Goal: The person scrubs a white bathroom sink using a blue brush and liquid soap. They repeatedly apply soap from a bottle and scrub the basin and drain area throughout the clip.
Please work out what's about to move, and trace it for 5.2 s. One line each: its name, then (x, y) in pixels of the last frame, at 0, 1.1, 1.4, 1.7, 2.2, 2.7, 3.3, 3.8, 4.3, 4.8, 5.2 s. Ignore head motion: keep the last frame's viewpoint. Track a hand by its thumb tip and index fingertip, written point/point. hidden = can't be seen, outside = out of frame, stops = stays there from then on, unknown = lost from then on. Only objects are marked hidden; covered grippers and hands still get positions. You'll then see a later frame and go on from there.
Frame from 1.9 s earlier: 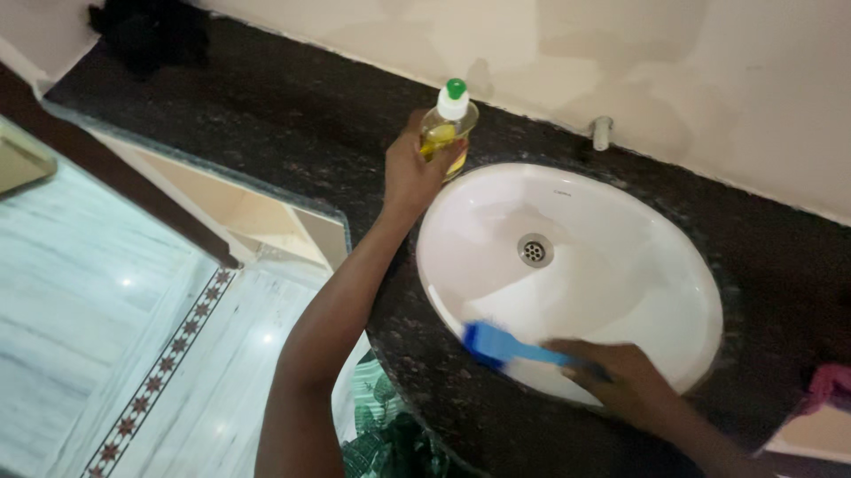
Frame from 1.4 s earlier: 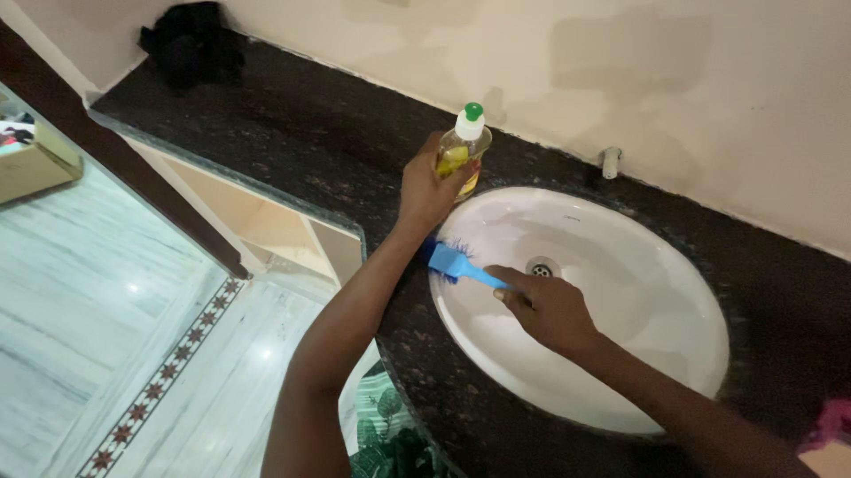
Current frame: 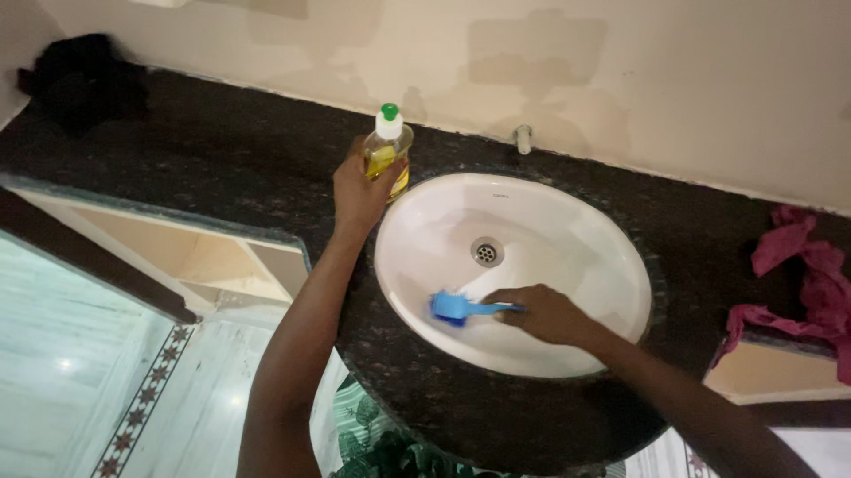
blue scrub brush: (468, 308) (625, 266) (675, 301) (669, 269) (547, 190) (627, 373) (417, 225) (650, 237) (435, 201) (582, 273) (441, 260)
left hand: (403, 161)/(382, 139) (407, 166)/(386, 144) (408, 165)/(384, 142) (408, 168)/(387, 147) (402, 166)/(380, 144) (409, 167)/(386, 150) (389, 162)/(366, 141) stops
right hand: (504, 316)/(490, 302) (646, 294)/(639, 268) (698, 335)/(700, 314) (691, 296)/(690, 289) (576, 207)/(569, 200) (679, 411)/(671, 388) (454, 236)/(444, 224) (683, 260)/(680, 246) (465, 215)/(457, 208) (614, 284)/(601, 274) (476, 265)/(469, 260)

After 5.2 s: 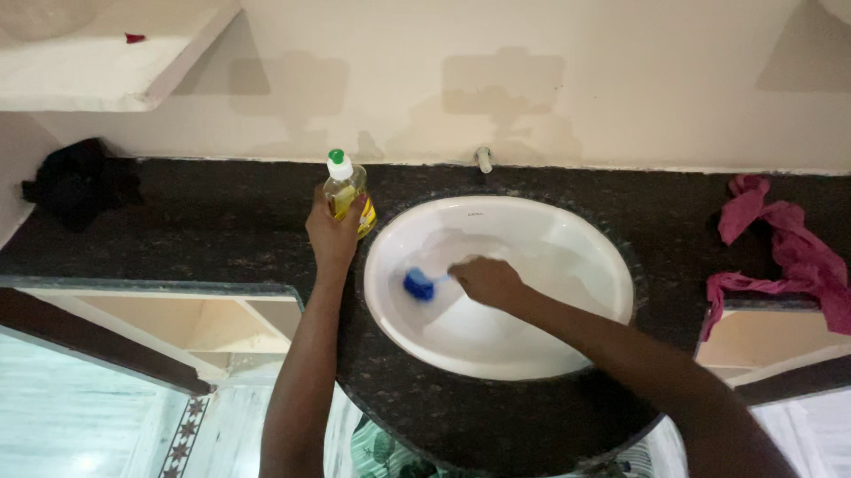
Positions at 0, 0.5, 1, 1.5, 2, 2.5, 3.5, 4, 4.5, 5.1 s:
blue scrub brush: (428, 280) (480, 278) (492, 275) (419, 284) (470, 301) (586, 292) (443, 268) (427, 279) (520, 336) (421, 302)
left hand: (360, 195)/(336, 184) (361, 197)/(342, 186) (363, 198)/(341, 183) (361, 198)/(341, 183) (370, 197)/(349, 184) (375, 195)/(354, 180) (372, 192)/(350, 178) (373, 201)/(354, 182) (377, 200)/(358, 183) (363, 200)/(344, 188)
right hand: (461, 280)/(454, 276) (511, 277)/(502, 277) (522, 264)/(516, 262) (457, 285)/(446, 283) (495, 306)/(483, 300) (619, 309)/(602, 288) (476, 284)/(454, 265) (466, 306)/(448, 290) (560, 344)/(546, 335) (451, 305)/(442, 307)

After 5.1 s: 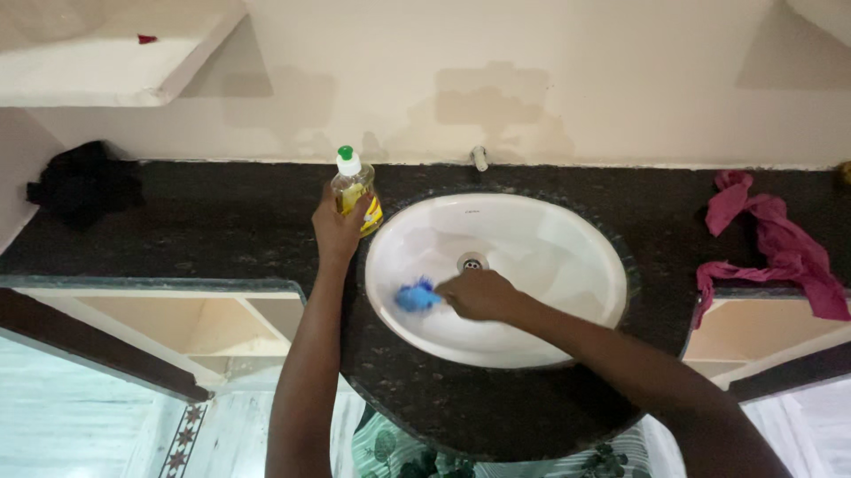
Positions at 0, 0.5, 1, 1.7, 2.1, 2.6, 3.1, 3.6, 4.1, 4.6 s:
blue scrub brush: (423, 296) (531, 314) (495, 316) (425, 307) (490, 240) (557, 287) (429, 300) (435, 310) (539, 279) (484, 282)
yellow liquid soap bottle with green cap: (355, 193) (355, 192) (355, 188) (359, 190) (359, 190) (360, 190) (359, 191) (359, 192) (358, 190) (343, 177)
left hand: (367, 196)/(348, 185) (366, 192)/(345, 179) (367, 192)/(347, 179) (372, 192)/(352, 182) (371, 193)/(351, 182) (373, 192)/(355, 180) (371, 193)/(352, 181) (374, 194)/(353, 182) (372, 193)/(353, 181) (366, 192)/(319, 167)
right hand: (452, 299)/(443, 302) (567, 326)/(554, 320) (533, 328)/(517, 316) (463, 327)/(445, 314) (495, 266)/(491, 258) (579, 307)/(567, 297) (465, 298)/(450, 293) (471, 313)/(459, 309) (562, 296)/(553, 286) (510, 297)/(491, 276)

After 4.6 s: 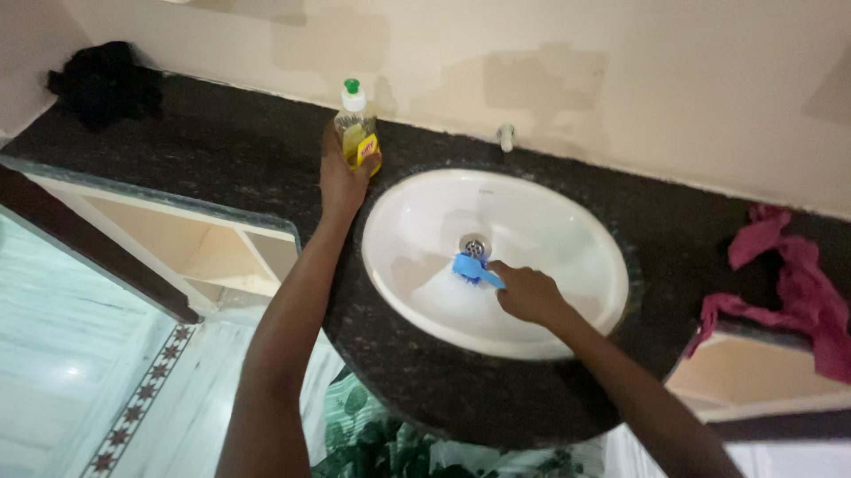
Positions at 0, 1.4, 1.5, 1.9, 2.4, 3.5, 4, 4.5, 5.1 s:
blue scrub brush: (479, 271) (439, 259) (433, 252) (450, 251) (475, 252) (460, 223) (557, 259) (513, 228) (525, 302)
left hand: (377, 152)/(334, 114) (456, 240)/(457, 237) (448, 244)/(445, 243) (453, 238)/(458, 232) (475, 255)/(489, 245) (450, 227)/(450, 215) (546, 258)/(547, 242) (502, 229)/(504, 216) (513, 311)/(506, 300)
right hand: (501, 292)/(487, 266) (575, 218)/(583, 204) (574, 220)/(582, 205) (526, 287)/(523, 270) (543, 263)/(546, 245) (548, 264)/(551, 247) (571, 245)/(568, 235) (578, 240)/(574, 236) (568, 237)/(566, 237)

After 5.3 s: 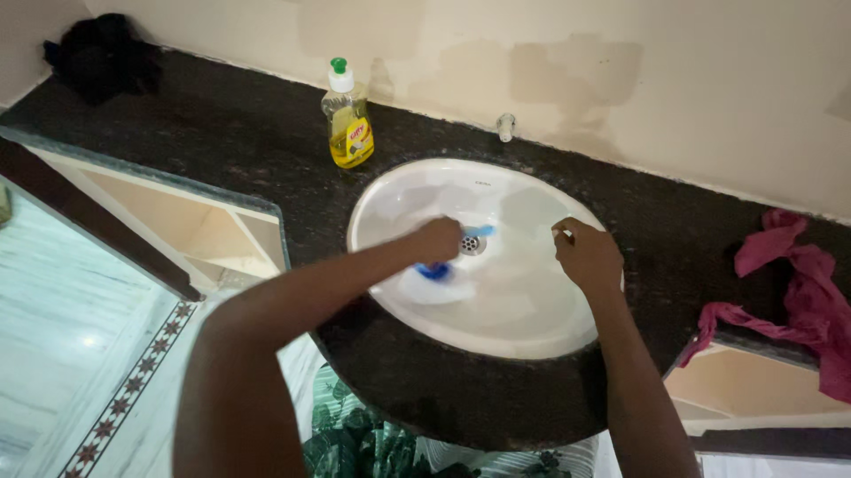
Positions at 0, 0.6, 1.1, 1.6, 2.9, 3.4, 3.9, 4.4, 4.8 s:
blue scrub brush: (447, 255) (414, 245) (504, 237) (478, 234) (494, 240) (475, 245) (442, 240) (490, 292) (529, 275)
left hand: (433, 262)/(433, 255) (429, 243)/(429, 241) (488, 237)/(487, 228) (480, 233)/(480, 223) (453, 175)/(444, 169) (468, 180)/(457, 174) stops
right hand: (557, 232)/(555, 230) (550, 235)/(551, 231) (553, 235)/(553, 231) (553, 236)/(552, 232) (513, 257)/(508, 243) (500, 251)/(499, 247) (471, 229)/(475, 218) (515, 297)/(510, 291) (547, 287)/(544, 272)

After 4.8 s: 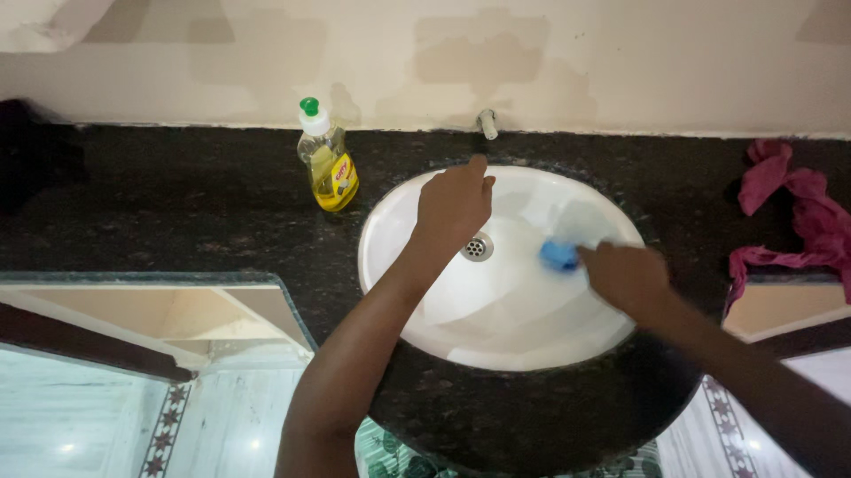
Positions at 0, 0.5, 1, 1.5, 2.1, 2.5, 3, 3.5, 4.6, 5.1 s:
blue scrub brush: (566, 256) (601, 247) (512, 172) (557, 172) (538, 345) (669, 294) (542, 344) (518, 351) (642, 329) (612, 184)
yellow liquid soap bottle with green cap: (327, 158) (327, 158) (327, 158) (327, 158) (327, 158) (327, 158) (370, 153) (383, 148) stops
left hand: (490, 181)/(476, 178) (486, 182)/(472, 177) (414, 144)/(413, 144) (422, 160)/(413, 159) (428, 127)/(419, 91) (325, 82)/(228, 61) (394, 130)/(373, 117) (414, 128)/(389, 116) stops
right hand: (591, 264)/(579, 248) (627, 274)/(620, 250) (536, 193)/(531, 175) (586, 196)/(578, 179) (583, 384)/(574, 351) (702, 335)/(702, 308) (586, 383)/(581, 359) (562, 393)/(557, 358) (686, 372)/(682, 343) (642, 207)/(644, 188)

